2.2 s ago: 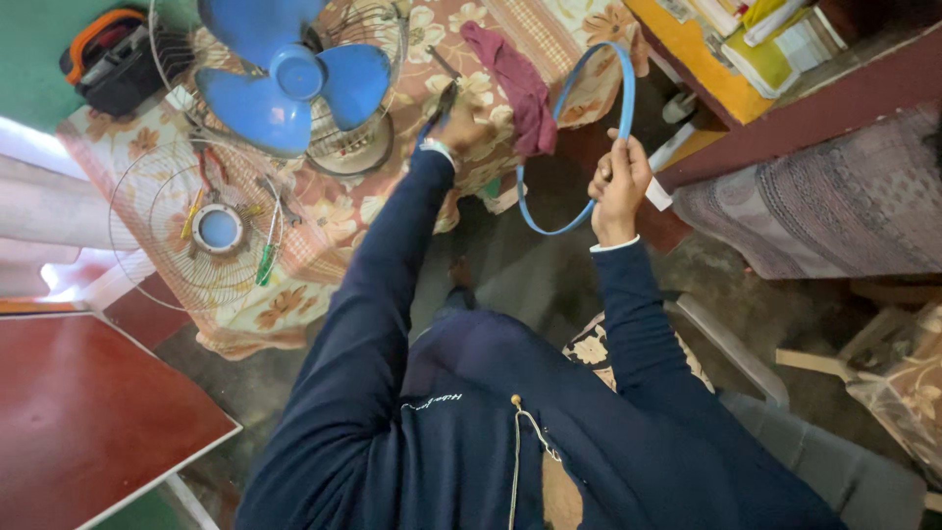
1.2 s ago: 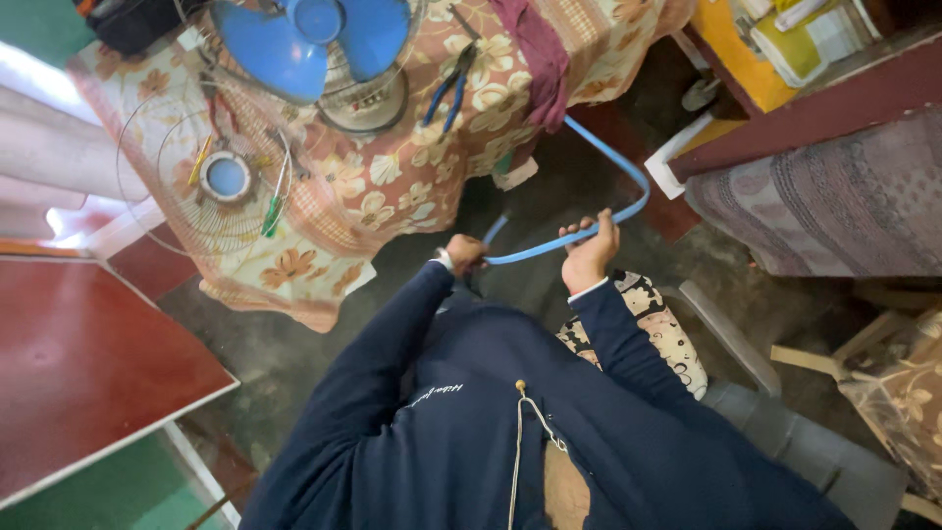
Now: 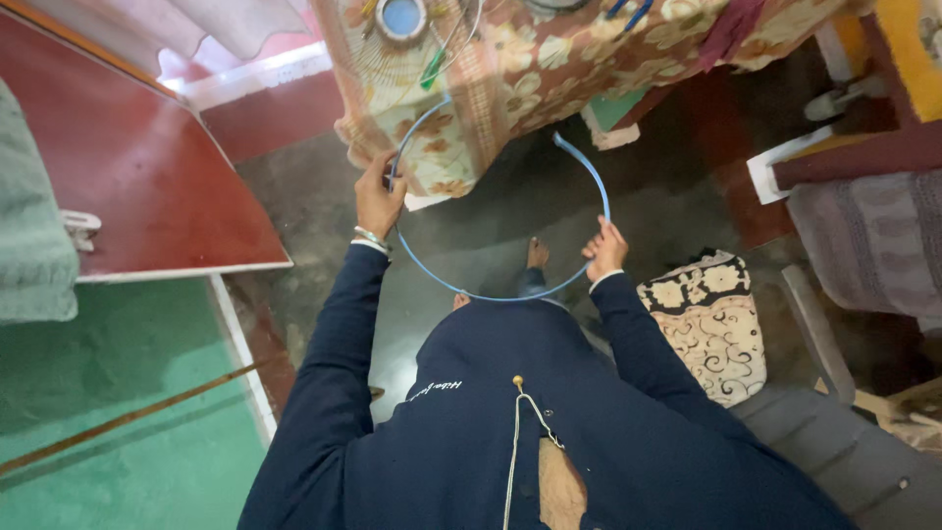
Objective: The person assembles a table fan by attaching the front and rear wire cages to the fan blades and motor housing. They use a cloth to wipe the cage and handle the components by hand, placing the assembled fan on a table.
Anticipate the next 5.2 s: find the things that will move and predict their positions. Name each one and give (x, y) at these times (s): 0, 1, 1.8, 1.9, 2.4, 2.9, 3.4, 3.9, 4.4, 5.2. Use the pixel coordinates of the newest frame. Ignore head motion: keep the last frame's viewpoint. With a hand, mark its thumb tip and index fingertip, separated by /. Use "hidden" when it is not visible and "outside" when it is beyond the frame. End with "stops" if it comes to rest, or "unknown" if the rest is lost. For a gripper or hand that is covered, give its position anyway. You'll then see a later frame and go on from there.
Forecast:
blue plastic rim ring: (500, 199) (431, 124) (532, 25) (549, 22) (674, 0) outside outside outside stops
left hand: (398, 177)/(394, 150) (311, 129)/(304, 111) (423, 41)/(414, 38) (433, 30)/(430, 36) (589, 6)/(583, 11) outside outside outside outside outside
right hand: (606, 216)/(600, 213) (543, 90)/(532, 80) (651, 20)/(647, 24) (679, 7)/(666, 21) outside/(771, 1) outside outside outside outside outside

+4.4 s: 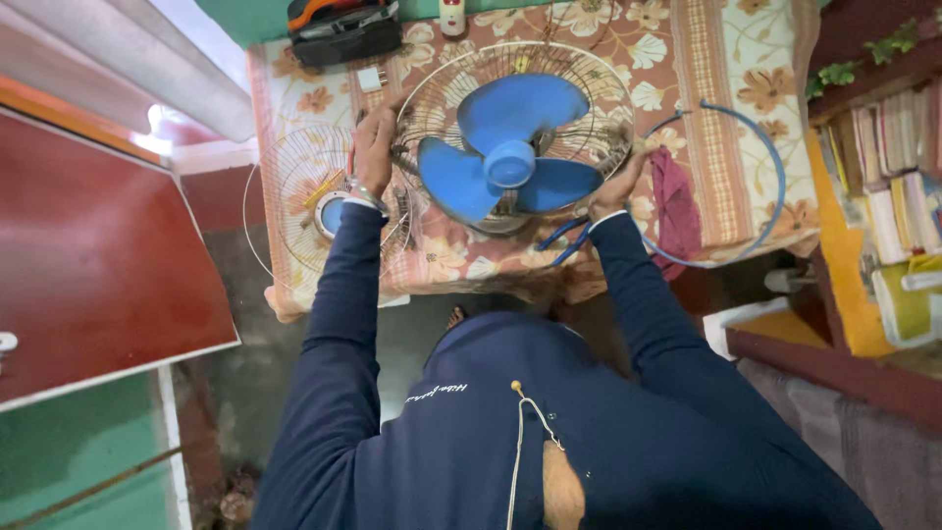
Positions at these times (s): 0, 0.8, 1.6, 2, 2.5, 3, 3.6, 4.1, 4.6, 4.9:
table fan with blue blades and rear cage: (509, 156) (478, 150) (473, 152) (469, 157) (441, 178) stops
front wire cage with blue hub: (333, 213) (333, 213) (333, 213) (333, 213) (333, 213) (333, 213) (329, 189) (196, 167) (397, 147) (472, 138)
left hand: (386, 109)/(395, 97) (362, 107)/(381, 109) (360, 106)/(380, 125) (359, 105)/(382, 127) (351, 133)/(309, 96) (485, 298)/(459, 201) (371, 247)/(362, 233) (159, 253)/(186, 248) (248, 194)/(277, 165) (347, 164)/(328, 117)
right hand: (655, 147)/(636, 128) (604, 121)/(593, 146) (598, 106)/(587, 107) (596, 108)/(589, 108) (621, 132)/(645, 95) (488, 218)/(435, 143) (522, 162)/(465, 165) (502, 165)/(465, 154) (568, 171)/(572, 85) (611, 158)/(641, 98)

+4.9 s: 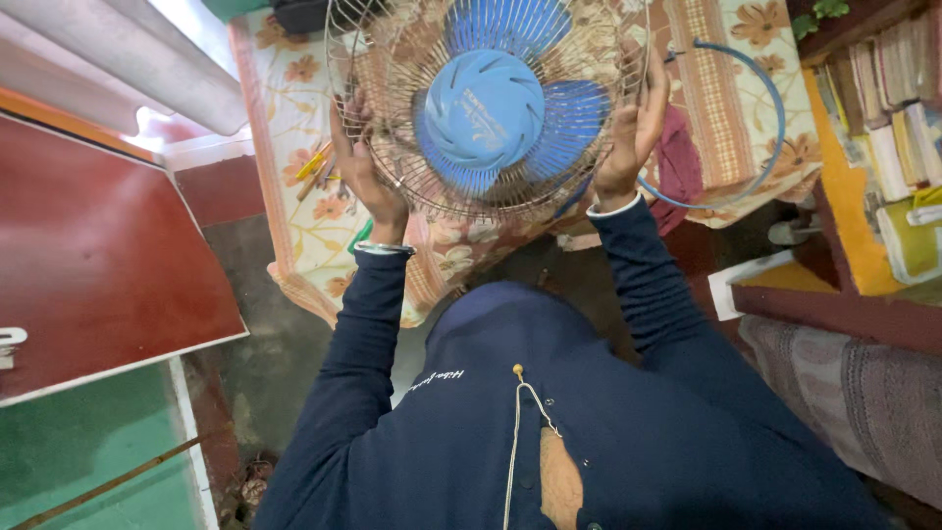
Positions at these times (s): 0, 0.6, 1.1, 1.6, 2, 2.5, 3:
maroon cloth: (677, 169) (677, 169) (677, 169) (677, 169) (714, 157) (754, 27) (785, 92)
front wire cage with blue hub: (484, 106) (576, 89) (783, 75) outside outside (932, 75) (900, 75)
left hand: (358, 145)/(334, 99) (440, 124)/(408, 79) (668, 49)/outside (711, 155)/(710, 123) (728, 130)/(720, 115) (764, 9)/outside (789, 112)/(806, 84)
right hand: (629, 113)/(655, 49) (678, 100)/(694, 55) (832, 155)/(808, 160) outside outside (906, 127)/(911, 109) (863, 111)/(880, 83)

